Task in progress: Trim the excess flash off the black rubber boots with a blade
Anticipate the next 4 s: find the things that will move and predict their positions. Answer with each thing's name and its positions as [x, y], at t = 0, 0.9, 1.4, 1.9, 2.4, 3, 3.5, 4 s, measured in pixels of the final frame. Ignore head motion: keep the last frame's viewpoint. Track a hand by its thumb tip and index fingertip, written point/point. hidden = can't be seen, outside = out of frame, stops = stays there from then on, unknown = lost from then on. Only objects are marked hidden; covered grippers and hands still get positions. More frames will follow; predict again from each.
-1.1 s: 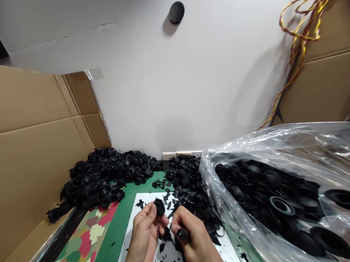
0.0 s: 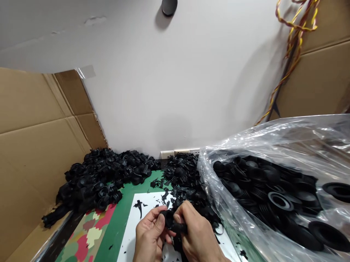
black ribbed rubber boot: [168, 218] [159, 213] [161, 216] [160, 215] [164, 218] stops
black-handled trimming tool: [179, 228] [192, 213] [197, 203] [199, 199] [199, 199] [197, 203] [193, 210] [193, 210]
left hand: [165, 212]/[165, 208] [157, 208]/[157, 206] [159, 212]/[160, 203] [159, 209]/[161, 204] [162, 213]/[163, 205] stops
right hand: [180, 216]/[178, 225] [183, 209]/[186, 219] [187, 198]/[188, 208] [190, 197]/[186, 205] [190, 196]/[186, 206] [188, 200]/[187, 209] [186, 206]/[182, 211] [188, 205]/[182, 209]

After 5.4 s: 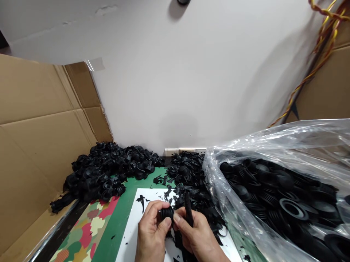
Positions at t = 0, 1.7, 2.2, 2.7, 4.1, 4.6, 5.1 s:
black-handled trimming tool: [188, 210] [196, 210] [206, 206] [206, 211] [199, 201] [192, 206] [201, 199]
left hand: [170, 216]/[169, 207] [170, 215]/[173, 217] [170, 217]/[175, 218] [172, 218]/[176, 219] [173, 219]/[176, 217] [177, 219]/[176, 211] [173, 217]/[174, 216]
right hand: [171, 211]/[176, 225] [186, 202]/[186, 213] [184, 207]/[185, 208] [181, 213]/[182, 214] [184, 202]/[191, 218] [178, 213]/[183, 223] [183, 202]/[185, 212]

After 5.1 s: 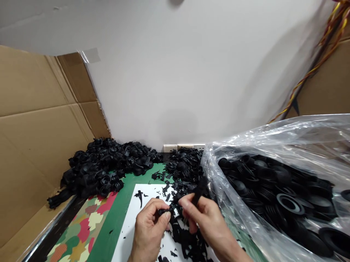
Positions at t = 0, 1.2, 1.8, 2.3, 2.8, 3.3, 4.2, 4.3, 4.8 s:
black-handled trimming tool: [198, 194] [203, 208] [220, 203] [210, 198] [183, 207] [183, 198] stops
left hand: [170, 212]/[171, 211] [169, 213]/[173, 214] [172, 214]/[174, 213] [172, 214]/[170, 206] [173, 215]/[172, 206] [172, 215]/[170, 203] [170, 215]/[167, 202] stops
right hand: [181, 198]/[182, 207] [178, 210]/[178, 209] [191, 197]/[191, 197] [192, 194]/[189, 203] [178, 213]/[175, 219] [174, 206]/[179, 218] [175, 202]/[182, 220] stops

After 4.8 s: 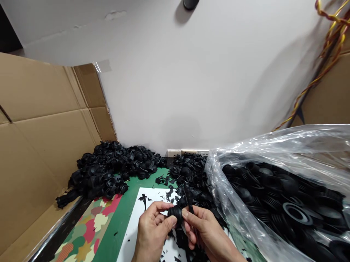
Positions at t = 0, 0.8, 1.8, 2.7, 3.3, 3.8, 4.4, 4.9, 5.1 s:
black ribbed rubber boot: [175, 214] [173, 214] [172, 216] [170, 215] [169, 216] [170, 218] [169, 224] [171, 217] [171, 217]
black-handled trimming tool: [189, 200] [187, 202] [185, 204] [186, 201] [210, 203] [208, 208] [204, 223] [212, 197] [207, 194]
left hand: [175, 215]/[172, 207] [173, 217]/[170, 213] [179, 225]/[176, 206] [173, 216]/[172, 216] [171, 216]/[171, 215] [175, 218]/[174, 220] [177, 223]/[176, 226] [175, 220]/[174, 217] [174, 220]/[173, 215]
right hand: [179, 206]/[186, 224] [177, 208]/[183, 225] [176, 211]/[181, 221] [178, 206]/[182, 217] [194, 200]/[193, 206] [183, 212]/[184, 211] [188, 215]/[185, 222] [194, 201]/[193, 205] [191, 201]/[191, 210]

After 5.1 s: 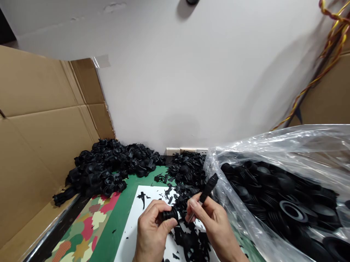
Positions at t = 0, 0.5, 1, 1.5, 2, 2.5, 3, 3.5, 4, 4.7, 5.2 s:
black-handled trimming tool: [206, 192] [183, 202] [187, 200] [188, 200] [188, 200] [187, 199] [195, 195] [185, 200] [205, 203] [204, 213] [214, 217]
left hand: [173, 218]/[172, 213] [174, 219]/[174, 212] [175, 218]/[171, 206] [173, 218]/[172, 205] [174, 219]/[172, 205] [173, 217]/[171, 205] [172, 218]/[171, 209] [173, 219]/[173, 213] [173, 221]/[173, 215] [178, 220]/[175, 219] [178, 223]/[176, 220]
right hand: [190, 199]/[190, 208] [175, 208]/[178, 220] [180, 205]/[184, 217] [179, 205]/[187, 219] [180, 204]/[186, 218] [179, 204]/[186, 219] [184, 200]/[184, 206] [177, 204]/[176, 209] [187, 205]/[183, 202] [179, 216]/[180, 216] [190, 208]/[188, 212]

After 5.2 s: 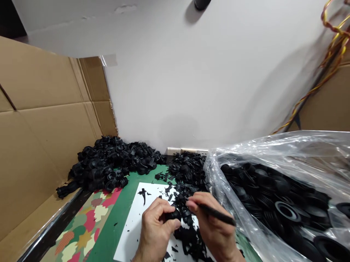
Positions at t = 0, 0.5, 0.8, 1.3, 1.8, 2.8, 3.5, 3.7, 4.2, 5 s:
black ribbed rubber boot: [173, 215] [170, 212] [170, 210] [182, 201] [171, 210] [169, 215] [169, 218] [172, 219] [170, 217] [169, 220]
black-handled trimming tool: [213, 213] [210, 191] [186, 198] [194, 193] [184, 198] [208, 206] [205, 221] [211, 218] [208, 208] [201, 232]
left hand: [178, 218]/[177, 215] [174, 217]/[173, 210] [174, 216]/[174, 205] [169, 212]/[167, 194] [174, 219]/[174, 200] [175, 223]/[176, 211] [178, 219]/[178, 217] [177, 222]/[179, 218] [175, 220]/[178, 217] [183, 220]/[179, 221]
right hand: [190, 204]/[188, 207] [195, 192]/[193, 201] [179, 202]/[180, 211] [186, 199]/[190, 210] [175, 206]/[182, 215] [188, 207]/[188, 206] [181, 218]/[178, 220] [189, 207]/[185, 208] [187, 209]/[186, 210] [181, 222]/[177, 225]

